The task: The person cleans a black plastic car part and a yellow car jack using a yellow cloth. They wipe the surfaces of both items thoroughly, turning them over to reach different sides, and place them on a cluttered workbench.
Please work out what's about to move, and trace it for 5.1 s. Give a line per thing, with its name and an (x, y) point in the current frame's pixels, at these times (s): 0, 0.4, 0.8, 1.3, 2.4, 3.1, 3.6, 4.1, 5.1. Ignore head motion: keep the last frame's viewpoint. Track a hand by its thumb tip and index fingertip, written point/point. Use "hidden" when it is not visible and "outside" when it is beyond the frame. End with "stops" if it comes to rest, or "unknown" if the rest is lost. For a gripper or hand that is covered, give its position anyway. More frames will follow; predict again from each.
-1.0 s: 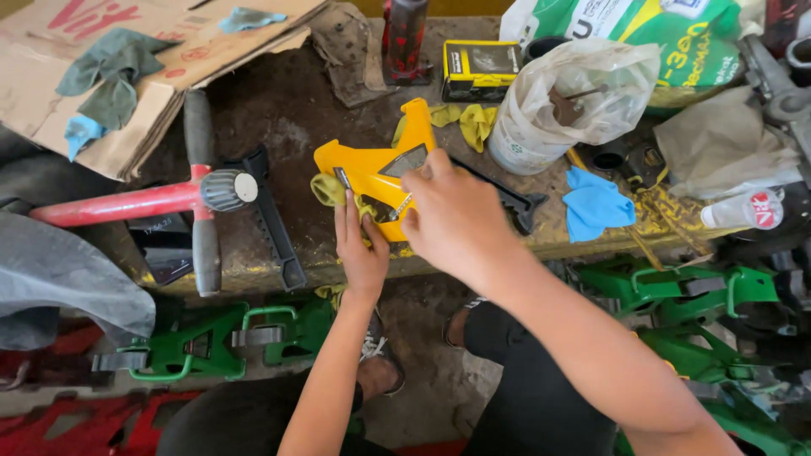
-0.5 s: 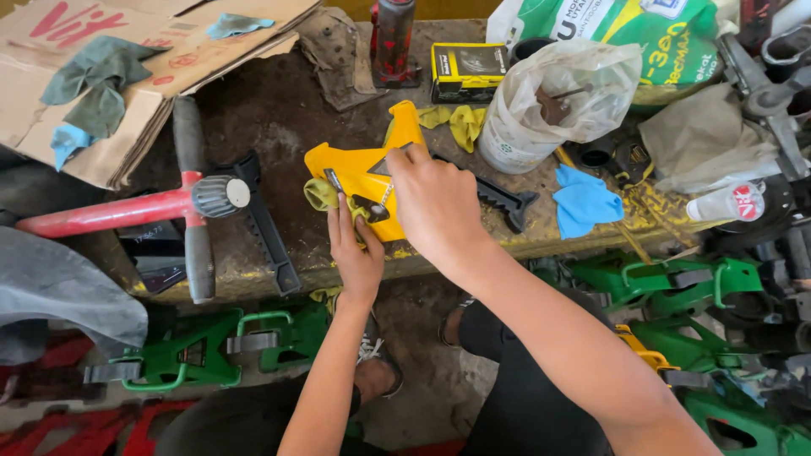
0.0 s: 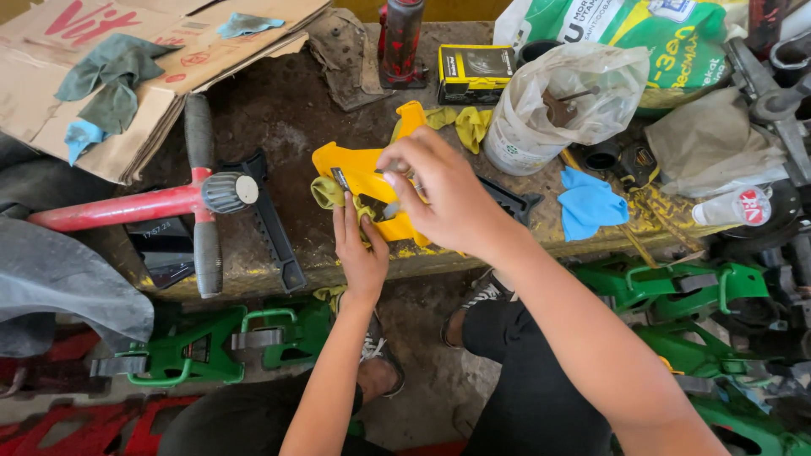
yellow jack stand: (374, 181) (398, 184) (399, 187) (391, 189) stops
yellow wiping cloth: (332, 196) (352, 196) (377, 197) (350, 219) (402, 221) (408, 240) (397, 245) (423, 238) (510, 310)
metal locking pin with chain: (393, 208) (440, 153) (451, 157) (448, 155) (437, 163) stops
left hand: (364, 219)/(347, 193) (405, 236)/(374, 206) (439, 254)/(394, 212) (384, 238)/(362, 212) (408, 223)/(401, 207) (413, 242)/(410, 220) (373, 250)/(400, 208) (432, 242)/(416, 209) (496, 310)/(520, 296)
right hand: (389, 179)/(388, 169) (457, 141)/(462, 144) (428, 158)/(436, 156) (422, 153)/(432, 150) (410, 163)/(424, 161) (406, 164)/(417, 162) (403, 165)/(414, 163) (410, 164)/(419, 161) (410, 162)/(419, 161)

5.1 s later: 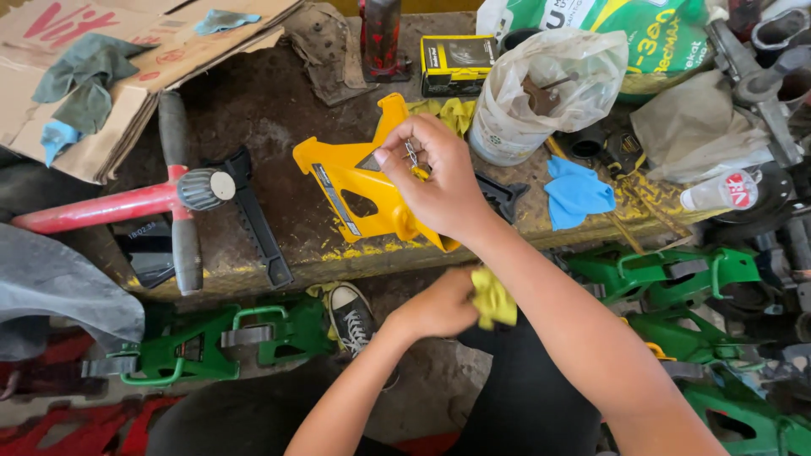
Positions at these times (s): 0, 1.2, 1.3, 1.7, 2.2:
yellow wiping cloth: (492, 299) (389, 113) (393, 121) (423, 119) (370, 145)
metal locking pin with chain: (411, 153) hidden hidden hidden (320, 171)
left hand: (478, 299)/(501, 285) (414, 139)/(424, 137) (419, 138)/(421, 139) (415, 133)/(415, 104) (356, 162)/(343, 127)
right hand: (381, 155)/(391, 154) (421, 129)/(429, 128) (418, 131)/(431, 128) (408, 127)/(424, 86) (379, 154)/(368, 131)

